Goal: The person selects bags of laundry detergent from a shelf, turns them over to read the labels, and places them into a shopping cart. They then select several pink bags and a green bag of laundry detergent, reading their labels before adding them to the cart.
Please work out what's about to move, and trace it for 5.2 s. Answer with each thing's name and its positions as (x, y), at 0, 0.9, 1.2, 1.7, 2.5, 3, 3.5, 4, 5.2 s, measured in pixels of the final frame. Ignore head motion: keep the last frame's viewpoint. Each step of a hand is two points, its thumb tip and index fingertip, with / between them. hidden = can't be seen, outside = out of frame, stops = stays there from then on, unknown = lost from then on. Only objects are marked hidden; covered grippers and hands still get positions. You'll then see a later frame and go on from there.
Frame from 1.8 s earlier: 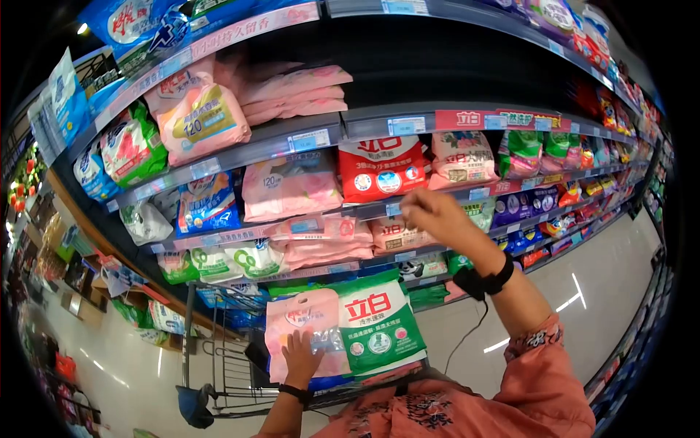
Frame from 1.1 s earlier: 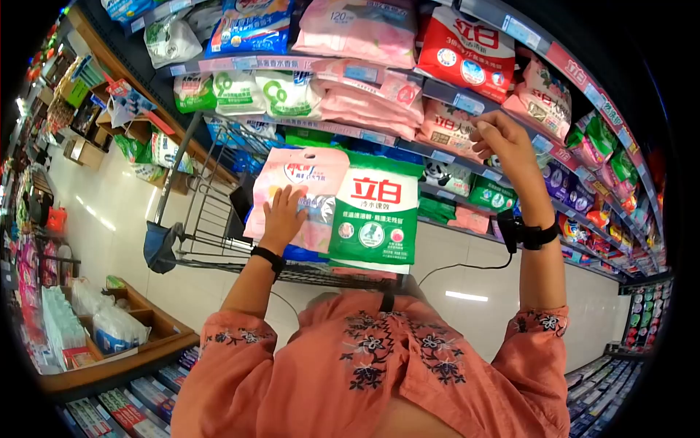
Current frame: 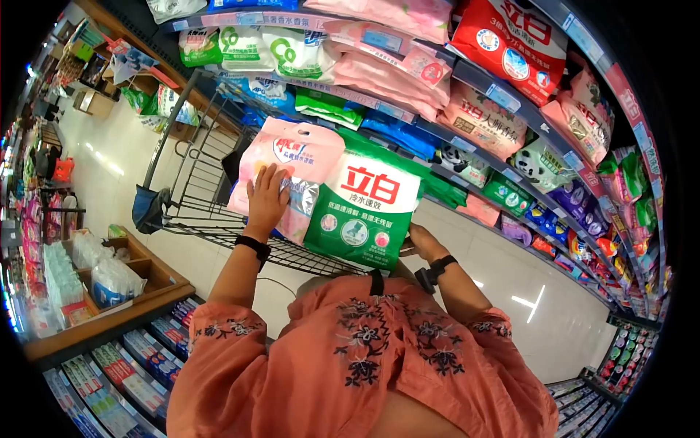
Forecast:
wire shopping cart: (230, 192) (212, 188) (201, 188) (198, 170) (195, 175) stops
left hand: (285, 190)/(284, 172) (287, 196)/(272, 172) (274, 187)/(261, 164) (262, 182)/(253, 160) (324, 165)/(310, 142) (334, 184)/(319, 166) (336, 188)/(322, 173) (343, 183)/(329, 166) (247, 203)/(234, 185)
right hand: (405, 217)/(394, 229) (373, 196)/(363, 208) (361, 186)/(352, 198) (348, 194)/(348, 200) outside outside outside unknown

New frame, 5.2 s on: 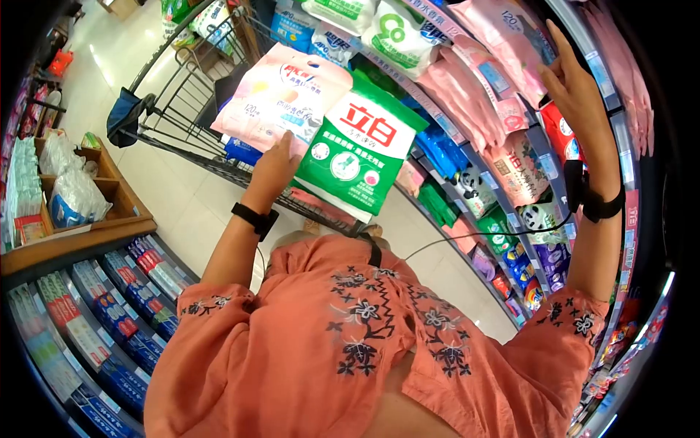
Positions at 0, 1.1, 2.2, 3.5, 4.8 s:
left hand: (297, 158)/(287, 134) (300, 160)/(290, 137) (298, 160)/(293, 137) (573, 85)/(551, 69) unknown

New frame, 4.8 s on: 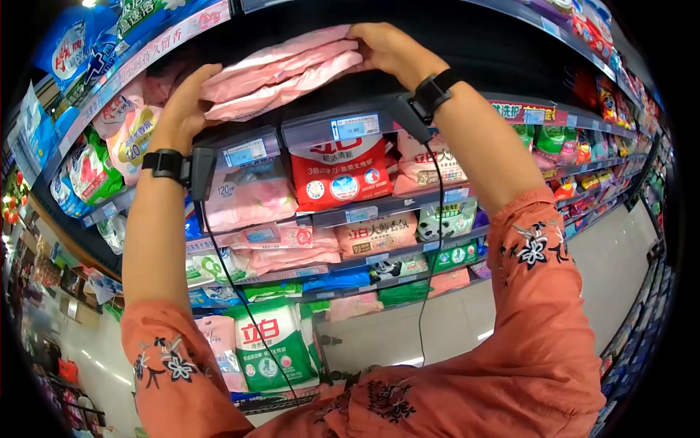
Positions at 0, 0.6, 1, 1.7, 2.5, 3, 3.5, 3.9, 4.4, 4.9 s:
stack of pink detergent bags: (282, 74) (292, 113) (296, 115) (300, 183) (222, 359) (193, 355) (195, 353) (195, 346) (189, 349) (187, 352)
left hand: (216, 65)/(229, 71) (208, 79)/(230, 98) (226, 83)/(242, 92) (212, 184)/(218, 160) (191, 371)/(190, 358) (167, 360)/(170, 351) (170, 357)/(172, 347) (171, 348)/(172, 342) (177, 379)/(171, 373) (155, 419)/(153, 415)
right hand: (342, 31)/(334, 36) (379, 43)/(371, 73) (341, 50)/(338, 71) (363, 133)/(359, 129) (232, 345)/(235, 329) (198, 345)/(207, 339) (199, 343)/(209, 336) (204, 338)/(216, 336) (214, 354)/(226, 362) (212, 356)/(224, 364)

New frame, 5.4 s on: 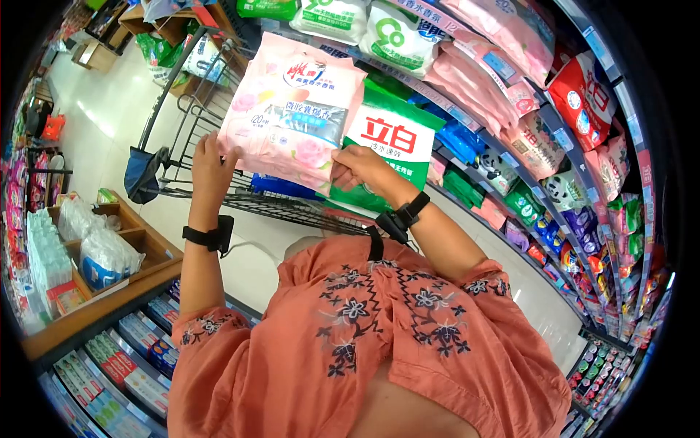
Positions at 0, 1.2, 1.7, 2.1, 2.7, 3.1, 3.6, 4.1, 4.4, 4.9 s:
left hand: (236, 150)/(218, 132) (291, 134)/(286, 115) (289, 147)/(282, 134) (293, 157)/(288, 143) (295, 153)/(291, 142) (294, 152)/(291, 142) outside unknown

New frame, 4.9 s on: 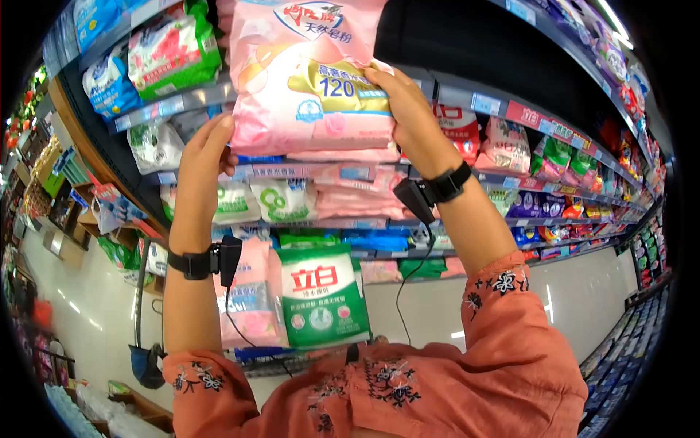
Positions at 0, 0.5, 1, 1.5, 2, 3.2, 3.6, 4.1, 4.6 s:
pink detergent bag with gold label: (311, 77) (321, 264) (326, 296) (330, 296) (333, 294) (332, 300) (330, 301) (329, 293) (327, 297)
left hand: (229, 120)/(237, 119) (285, 293)/(295, 279) (292, 315)/(304, 312) (294, 314)/(299, 308) (303, 317)/(306, 314) (306, 318)/(304, 316) (317, 320)/(309, 311) (306, 310)/(293, 300) (307, 314)/(291, 305)
right hand: (368, 70)/(362, 66) (360, 252)/(354, 250) (359, 283)/(351, 287) (360, 296)/(353, 290) (364, 298)/(355, 289) (363, 301)/(355, 298) (360, 306)/(350, 304) (356, 298)/(349, 297) (345, 256)/(347, 258)

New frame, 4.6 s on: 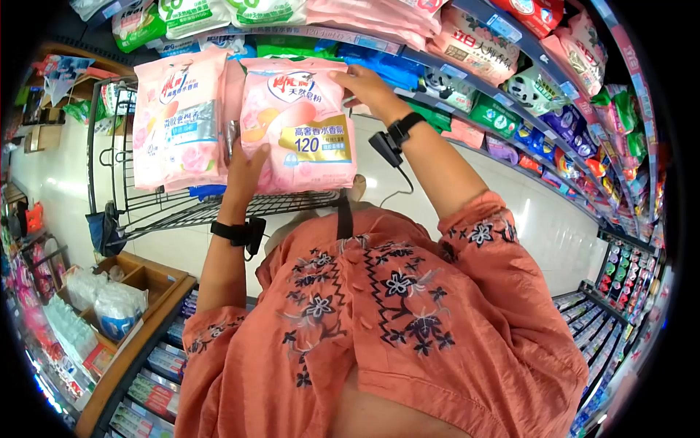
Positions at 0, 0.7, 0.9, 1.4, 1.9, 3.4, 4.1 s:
pink detergent bag with gold label: (296, 126) (298, 120) (299, 118) (235, 110) hidden hidden hidden
left hand: (266, 148)/(249, 133) (272, 133)/(251, 126) (270, 128)/(255, 123) unknown
right hand: (332, 74)/(335, 79) (346, 98)/(339, 117) (339, 103)/(334, 110) (197, 71)/(218, 89) (186, 241)/(160, 221) (179, 17)/outside unknown

